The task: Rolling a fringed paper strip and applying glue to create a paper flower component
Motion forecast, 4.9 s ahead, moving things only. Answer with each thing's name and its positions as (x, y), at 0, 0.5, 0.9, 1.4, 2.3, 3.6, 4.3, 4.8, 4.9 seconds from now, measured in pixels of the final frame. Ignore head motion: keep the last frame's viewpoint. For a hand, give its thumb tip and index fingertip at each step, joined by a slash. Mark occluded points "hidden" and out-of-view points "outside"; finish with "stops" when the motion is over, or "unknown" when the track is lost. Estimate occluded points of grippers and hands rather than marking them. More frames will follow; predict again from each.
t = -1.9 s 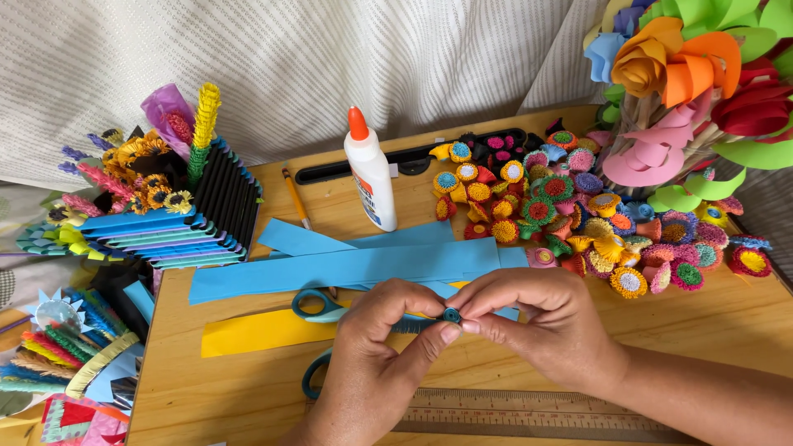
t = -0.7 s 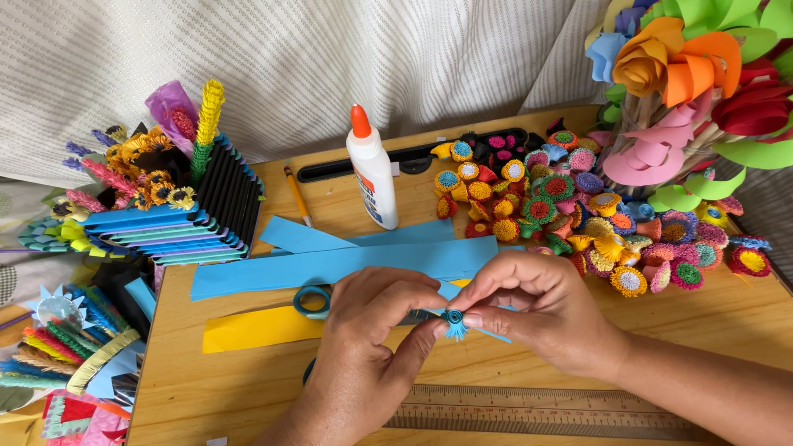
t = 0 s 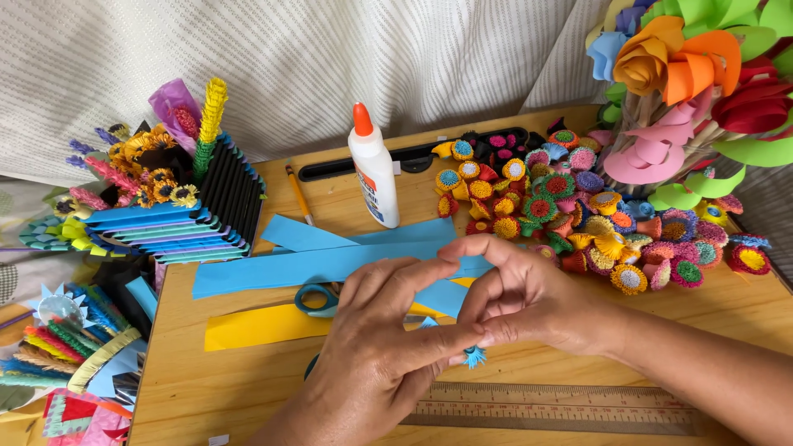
rolled blue fringed paper strip: (473, 356) (455, 325) (449, 315) (459, 324) (461, 324) (458, 316) (450, 312) stops
left hand: (448, 339)/(489, 334) (449, 327)/(444, 314) (447, 318)/(430, 310) (453, 323)/(451, 318) (457, 327)/(455, 329) (437, 321)/(441, 319) (445, 315)/(439, 289) (448, 320)/(438, 287) (451, 321)/(451, 305)
right hand: (475, 336)/(442, 263) (466, 315)/(464, 308) (466, 323)/(446, 302) (466, 316)/(460, 314) (468, 325)/(466, 317) (466, 329)/(455, 309) (466, 319)/(437, 300) (468, 318)/(463, 284) (468, 316)/(454, 277)

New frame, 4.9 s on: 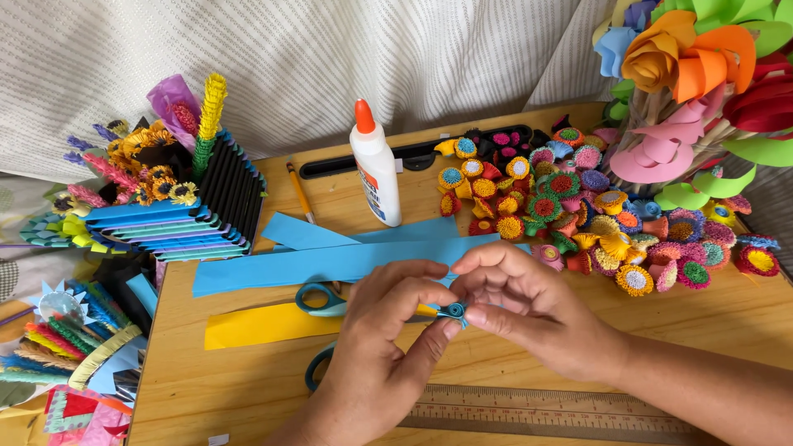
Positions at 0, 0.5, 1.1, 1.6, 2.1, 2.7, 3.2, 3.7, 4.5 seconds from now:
rolled blue fringed paper strip: (455, 312) (453, 309) (456, 312) (457, 312) (461, 285) (466, 277) (469, 273) (484, 266) (488, 272)
white glue bottle with orange tip: (377, 171) (377, 171) (377, 171) (377, 171) (377, 171) (377, 171) (376, 122) (386, 157) (405, 165)
left hand: (454, 321)/(455, 304) (447, 316)/(446, 311) (449, 320)/(446, 319) (449, 313)/(438, 314) (429, 289)/(418, 266) (392, 181)/(430, 131) (405, 154)/(397, 139) (419, 191)/(415, 167) (442, 204)/(433, 178)
right hand: (471, 315)/(457, 276) (466, 322)/(457, 288) (462, 325)/(454, 303) (462, 334)/(456, 305) (462, 307)/(459, 280) (467, 298)/(467, 272) (469, 294)/(469, 268) (486, 282)/(487, 258) (485, 283)/(485, 265)

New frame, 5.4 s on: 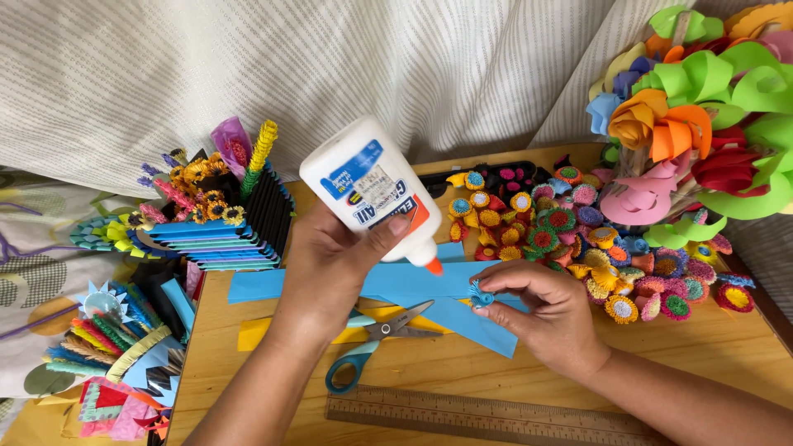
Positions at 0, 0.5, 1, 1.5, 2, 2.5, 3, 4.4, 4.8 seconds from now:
white glue bottle with orange tip: (372, 192) (389, 226) (384, 226) (394, 237) (430, 240) (430, 239) (429, 237) (431, 239) (439, 244)
left hand: (404, 223)/(399, 198) (417, 251)/(415, 231) (414, 252)/(408, 230) (414, 252)/(317, 159) (466, 316)/(461, 264) (467, 314)/(459, 262) (466, 312)/(458, 260) (463, 307)/(458, 262) (451, 305)/(464, 265)
right hand: (481, 309)/(483, 292) (479, 317)/(483, 287) (480, 315)/(479, 283) (481, 310)/(479, 279) (483, 327)/(474, 294) stops

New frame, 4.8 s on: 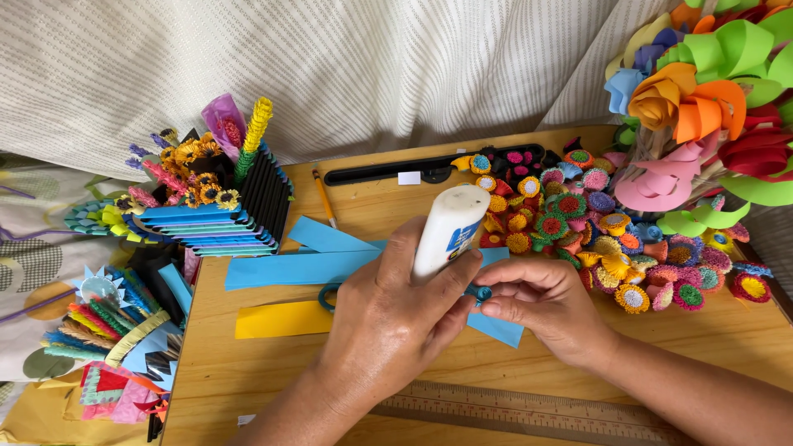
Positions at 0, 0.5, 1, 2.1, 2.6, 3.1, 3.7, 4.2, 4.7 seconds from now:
white glue bottle with orange tip: (449, 232) (456, 234) (448, 230) (379, 208) (397, 210) (400, 209) (403, 211) (432, 175) (380, 168)
left hand: (458, 296)/(472, 254) (466, 296)/(479, 256) (461, 294)/(472, 250) (422, 253)/(388, 181) (446, 261)/(413, 192) (445, 262)/(416, 193) (451, 267)/(425, 198) (369, 192)/(430, 141) (391, 189)/(394, 172)

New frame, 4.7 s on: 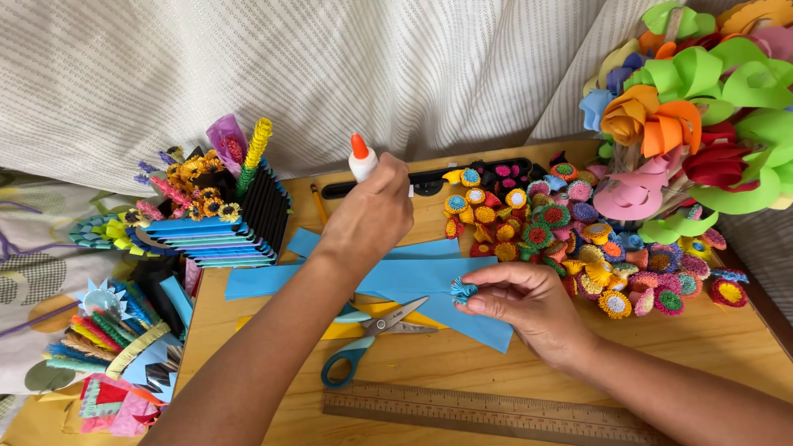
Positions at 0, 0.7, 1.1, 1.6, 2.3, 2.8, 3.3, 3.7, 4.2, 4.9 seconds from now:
left hand: (382, 201)/(385, 185) (417, 254)/(443, 223) (457, 310)/(445, 299) (448, 304)/(443, 302) (451, 308)/(440, 266) (460, 321)/(454, 267) (461, 304)/(454, 274) (455, 301)/(453, 278) (452, 304)/(451, 277) (454, 298)/(450, 269)
right hand: (473, 308)/(467, 282) (475, 304)/(472, 277) (474, 309)/(468, 280) (476, 313)/(471, 284) (469, 315)/(462, 294) (472, 311)/(462, 291) (469, 300)/(459, 282) (467, 305)/(461, 284) (475, 293)/(466, 279) (480, 288)/(473, 274)

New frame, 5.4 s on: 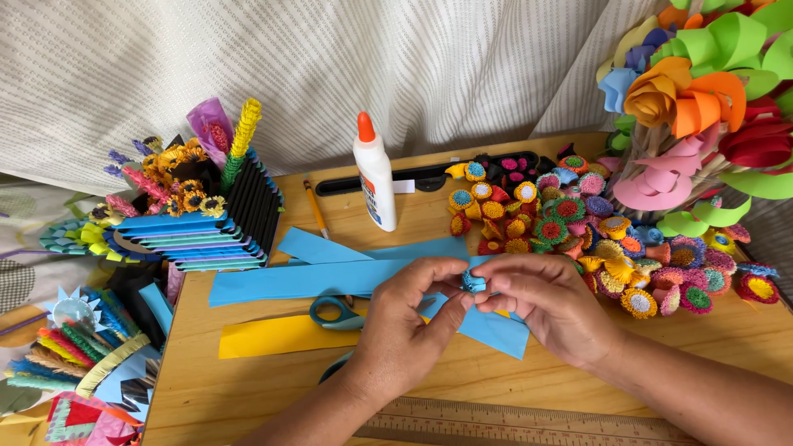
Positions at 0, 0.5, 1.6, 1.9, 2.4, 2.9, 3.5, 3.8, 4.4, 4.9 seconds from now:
left hand: (469, 296)/(467, 270) (474, 300)/(467, 290) (471, 301)/(468, 286) (472, 301)/(470, 285) (466, 298)/(469, 287) (468, 300)/(466, 291) (469, 305)/(465, 292) (465, 304)/(466, 296) (464, 300)/(470, 294) (460, 301)/(459, 294)
right hand: (500, 284)/(480, 270) (489, 296)/(494, 276) (490, 315)/(481, 290) (486, 313)/(480, 290) (484, 303)/(478, 288) (480, 308)/(481, 290) (482, 318)/(480, 295) (483, 315)/(484, 299) (481, 309)/(477, 295) (484, 311)/(488, 299)

